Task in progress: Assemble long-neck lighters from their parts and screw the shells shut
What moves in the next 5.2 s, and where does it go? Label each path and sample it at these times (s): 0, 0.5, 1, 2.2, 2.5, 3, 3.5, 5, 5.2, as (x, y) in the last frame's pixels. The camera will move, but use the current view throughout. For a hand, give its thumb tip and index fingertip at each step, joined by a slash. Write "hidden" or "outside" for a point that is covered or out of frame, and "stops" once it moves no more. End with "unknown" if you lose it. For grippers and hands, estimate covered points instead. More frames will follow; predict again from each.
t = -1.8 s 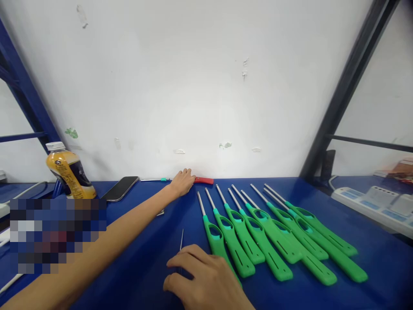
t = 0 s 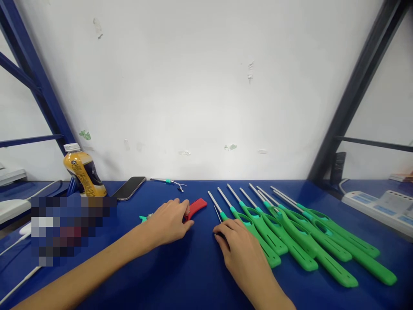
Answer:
red shell base half: (188, 219) (188, 219) (188, 219) (192, 238) (187, 243) (185, 264) (181, 262) (187, 264) (187, 264)
metal lighter neck with wires: (168, 181) (171, 181) (159, 166) (99, 254) (112, 262) (137, 258) (155, 260) (136, 259) (137, 260)
left hand: (188, 218)/(185, 209) (176, 186)/(176, 179) (164, 177)/(165, 169) (112, 255)/(124, 244) (125, 262)/(138, 251) (149, 263)/(161, 242) (169, 266)/(178, 254) (143, 259)/(151, 266) (146, 258)/(154, 262)
right hand: (220, 232)/(212, 235) (212, 238)/(206, 242) (210, 240)/(203, 244) (185, 219)/(188, 208) (184, 252)/(186, 235) (192, 264)/(189, 236) (177, 269)/(177, 251) (186, 267)/(186, 258) (186, 266)/(187, 258)

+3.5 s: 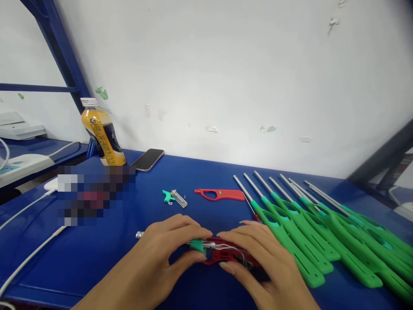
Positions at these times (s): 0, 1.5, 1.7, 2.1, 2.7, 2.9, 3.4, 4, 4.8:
metal lighter neck with wires: (197, 245) (167, 236) (167, 237) (174, 236) (186, 238) (186, 239) (187, 240) (189, 242) (189, 236)
left hand: (205, 250)/(219, 240) (171, 235)/(179, 243) (173, 234)/(181, 238) (182, 233)/(191, 243) (187, 233)/(202, 235) (188, 233)/(203, 239) (190, 235)/(204, 241) (194, 237)/(201, 249) (186, 232)/(197, 242)
right hand: (223, 260)/(219, 238) (221, 252)/(220, 242) (222, 252)/(220, 243) (221, 251)/(220, 239) (228, 247)/(222, 232) (229, 247)/(223, 234) (230, 244)/(222, 234) (231, 243)/(222, 234) (229, 245)/(221, 236)

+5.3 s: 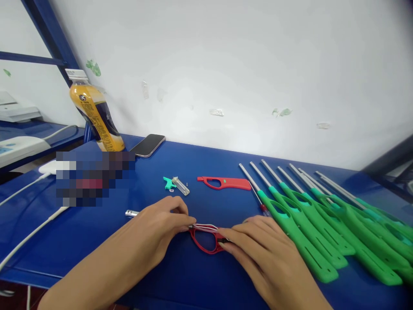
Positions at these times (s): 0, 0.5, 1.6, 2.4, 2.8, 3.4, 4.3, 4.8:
red shell base half: (219, 239) (220, 239) (222, 240) (222, 239) (221, 239) (223, 241) (226, 244) (219, 257)
metal lighter neck with wires: (192, 226) (190, 226) (164, 226) (163, 225) (163, 225) (163, 225) (132, 230) (134, 231)
teal plastic trigger: (168, 183) (168, 183) (168, 183) (162, 190) (159, 197) (208, 237) (214, 240) (219, 244)
left hand: (178, 219)/(196, 235) (185, 220)/(190, 235) (187, 221)/(190, 218) (162, 190)/(165, 185) (153, 191)/(160, 192) (191, 223)/(199, 243) (188, 225)/(206, 240) (206, 231)/(216, 239)
right hand: (228, 240)/(218, 236) (226, 242)/(217, 236) (231, 241)/(227, 246) (231, 241)/(227, 247) (231, 240)/(227, 244) (231, 242)/(229, 245) (227, 246)/(226, 243) (223, 249)/(216, 237)

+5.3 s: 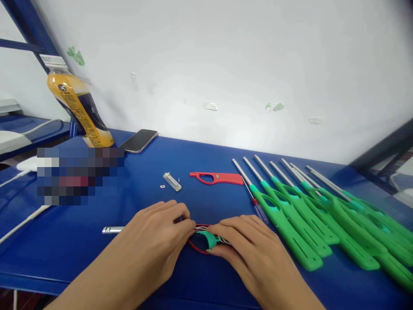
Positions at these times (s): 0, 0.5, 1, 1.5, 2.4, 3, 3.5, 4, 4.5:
red shell base half: (204, 249) (204, 251) (204, 251) (203, 248) (205, 249) (224, 238) (223, 240) stops
metal lighter neck with wires: (119, 229) (118, 232) (117, 232) (181, 227) (181, 228) (140, 227) stops
left hand: (180, 223)/(195, 235) (176, 224)/(194, 232) (176, 224)/(193, 233) (170, 219)/(180, 231) (178, 220)/(190, 229) (192, 225)/(210, 238) (208, 230)/(209, 243) (207, 232)/(210, 245) (203, 229)/(207, 249)
right hand: (214, 245)/(208, 232) (214, 245)/(208, 233) (213, 242)/(206, 233) (214, 242)/(206, 232) (215, 241)/(205, 231) (231, 241)/(226, 241) (232, 237)/(224, 245) (231, 237)/(224, 246) (230, 241)/(220, 248)

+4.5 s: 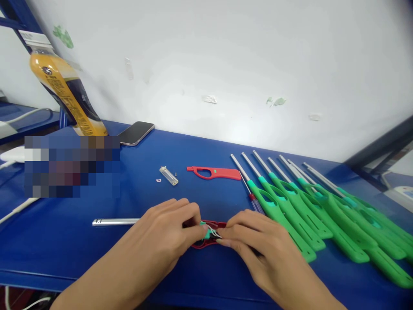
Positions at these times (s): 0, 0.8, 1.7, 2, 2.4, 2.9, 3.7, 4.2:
teal plastic trigger: (206, 231) (205, 232) (203, 233) (203, 233) (203, 233) (203, 233) (202, 239) (199, 239)
left hand: (199, 223)/(203, 243) (188, 219)/(207, 233) (191, 219)/(206, 236) (193, 221)/(205, 235) (196, 222)/(207, 235) (195, 222)/(206, 236) (179, 239)/(200, 255) (185, 234)/(199, 251)
right hand: (227, 235)/(215, 242) (221, 231)/(221, 242) (221, 231)/(221, 244) (221, 229)/(221, 245) (222, 229)/(222, 246) (220, 231)/(221, 246) (216, 245)/(219, 259) (216, 247)/(222, 263)

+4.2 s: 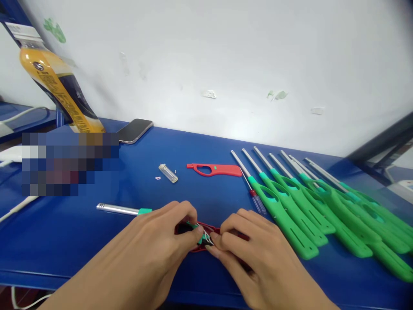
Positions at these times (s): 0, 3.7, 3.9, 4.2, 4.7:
red shell base half: (213, 236) hidden (224, 231) stops
teal plastic trigger: (199, 236) (212, 228) stops

